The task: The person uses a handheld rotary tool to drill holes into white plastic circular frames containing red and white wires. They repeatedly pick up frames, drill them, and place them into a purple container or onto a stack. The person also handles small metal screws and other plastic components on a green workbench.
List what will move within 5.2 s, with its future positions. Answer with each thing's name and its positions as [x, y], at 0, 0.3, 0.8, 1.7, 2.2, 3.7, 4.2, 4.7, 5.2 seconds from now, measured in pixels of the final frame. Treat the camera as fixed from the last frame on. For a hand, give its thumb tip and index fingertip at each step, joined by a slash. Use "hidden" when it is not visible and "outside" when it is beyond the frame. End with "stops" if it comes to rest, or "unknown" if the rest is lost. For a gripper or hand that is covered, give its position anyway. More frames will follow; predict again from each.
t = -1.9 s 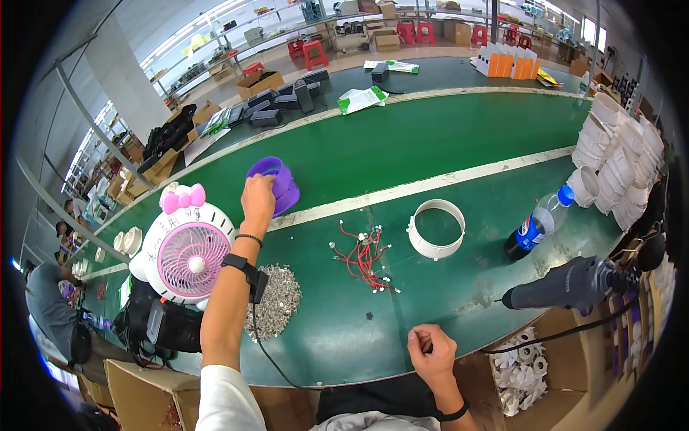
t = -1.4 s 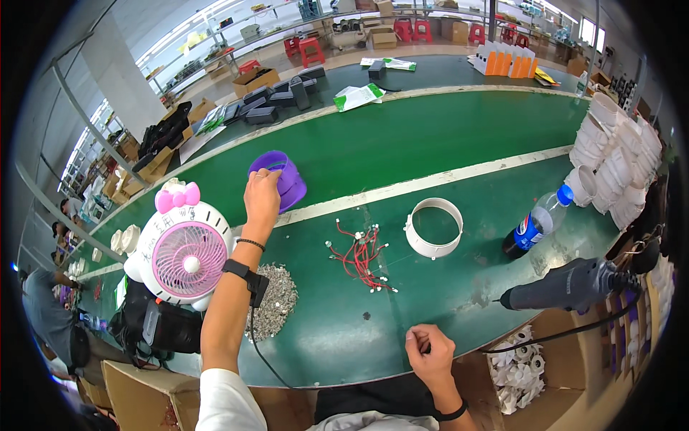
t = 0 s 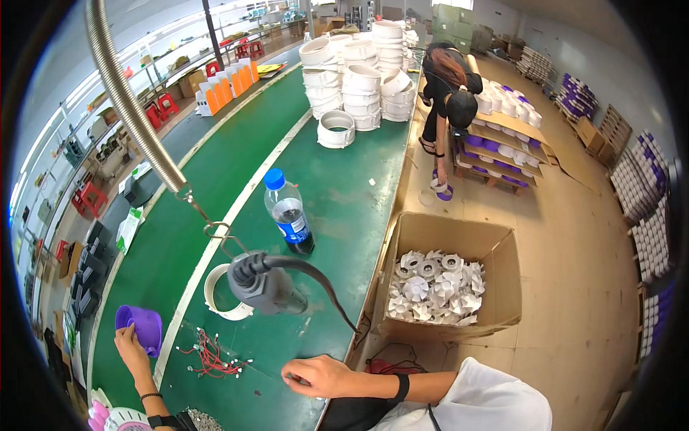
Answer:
purple plastic ring frame: [137, 328] [140, 323] [141, 312] [126, 264] stops
white plastic ring frame: [227, 292] [227, 292] [227, 292] [227, 292] [227, 292] [227, 292] [229, 291] [130, 270] [94, 338]
left hand: [133, 337]/[131, 327] [134, 334]/[131, 320] [151, 332]/[138, 310] [220, 389]/[216, 386] outside outside [241, 314]/[228, 297] [135, 299]/[135, 289] [95, 338]/[91, 333]
right hand: [289, 381]/[290, 376] [288, 381]/[288, 375] [281, 379]/[282, 371] [270, 371]/[271, 364] [279, 369]/[277, 362] [303, 362]/[309, 360] [303, 364]/[305, 362] [306, 369]/[309, 366] [306, 375]/[305, 370]

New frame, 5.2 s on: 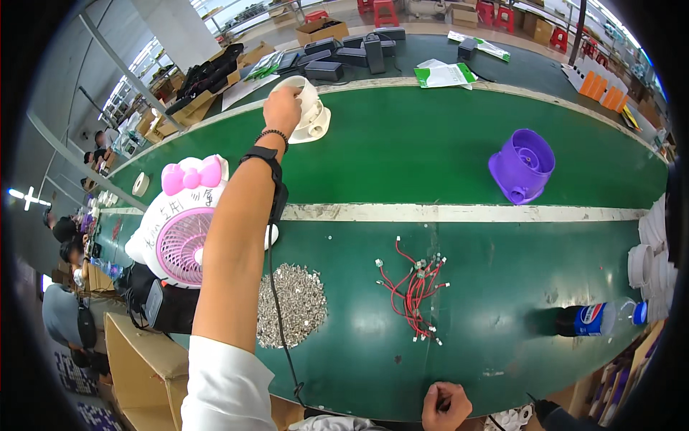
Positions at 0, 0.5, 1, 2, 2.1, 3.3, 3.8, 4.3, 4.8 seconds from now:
white plastic ring frame: [296, 99] [313, 105] [320, 106] [347, 105] [348, 103] [430, 111] stops
white plastic ring frame: [644, 270] [644, 270] [644, 270] [644, 270] [644, 270] [644, 270] [645, 269] [624, 299] outside
white plastic ring frame: [636, 275] [636, 275] [636, 275] [636, 275] [636, 275] [636, 275] [636, 273] [610, 300] outside
left hand: [298, 100]/[299, 93] [314, 108]/[317, 102] [325, 107]/[327, 101] [353, 107]/[359, 100] [354, 108]/[361, 100] [464, 287]/[479, 247] [428, 418]/[454, 390] [445, 419]/[473, 390] outside/[471, 430]
right hand: [434, 387]/[439, 384] [434, 388]/[440, 384] [435, 387]/[442, 382] [438, 385]/[442, 382] [438, 385]/[442, 382] outside [630, 287]/[641, 281] [607, 306]/[622, 284] outside

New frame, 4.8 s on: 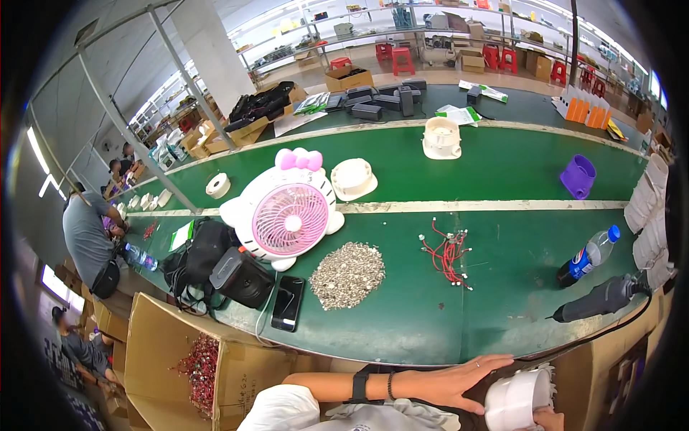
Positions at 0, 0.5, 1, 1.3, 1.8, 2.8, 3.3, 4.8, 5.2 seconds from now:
white plastic ring frame: [530, 397] [446, 391] [462, 319] [462, 321] [465, 324] [404, 155] [414, 161] [452, 160] [462, 160]
white plastic ring frame: [503, 403] [424, 402] [360, 310] [396, 316] [402, 315] [403, 312] [403, 311] [389, 159] [399, 160]
left hand: [479, 409]/[510, 360] [416, 387]/[435, 342] [372, 336]/[373, 321] [404, 349]/[408, 340] [419, 346]/[421, 336] [409, 352]/[419, 340] [407, 354]/[420, 342] [394, 171]/[399, 162] [402, 174]/[407, 165]
right hand: outside/[524, 421] [478, 403]/[478, 372] [460, 338]/[466, 331] [466, 348]/[468, 337] [464, 350]/[469, 340] [403, 172]/[401, 166] [416, 176]/[413, 170] [439, 175]/[440, 169] [447, 174]/[448, 170]

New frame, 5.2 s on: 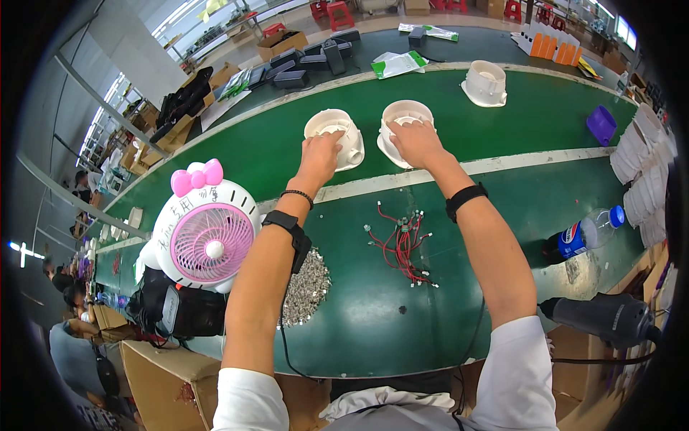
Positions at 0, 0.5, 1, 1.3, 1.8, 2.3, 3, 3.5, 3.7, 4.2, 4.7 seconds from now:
white plastic ring frame: [407, 123] [420, 121] [434, 119] [441, 119] [455, 116] [467, 116] [502, 121] stops
white plastic ring frame: [331, 131] [344, 127] [361, 122] [366, 123] [381, 122] [394, 120] [411, 117] [423, 115] [424, 114] [454, 128] [454, 128]
white fan housing with blades: [232, 166] [232, 166] [232, 166] [232, 166] [232, 166] [232, 166] [232, 166] [242, 164] [246, 161] hidden [371, 383]
left hand: [338, 148]/[343, 135] [342, 147]/[351, 134] [352, 143]/[360, 135] [358, 143]/[369, 134] [371, 141]/[383, 133] [348, 148]/[358, 120] [303, 154]/[294, 138] [275, 160]/[266, 158] [275, 158]/[272, 158] [364, 252]/[352, 225] [358, 301]/[364, 293]
right hand: [394, 138]/[394, 132] [408, 137]/[406, 129] [422, 135]/[417, 123] [429, 134]/[425, 122] [442, 132]/[442, 124] [444, 129]/[448, 100] [421, 131]/[421, 127] [423, 122]/[434, 110] [401, 117]/[413, 106] [434, 263]/[456, 235] [514, 344]/[573, 323]

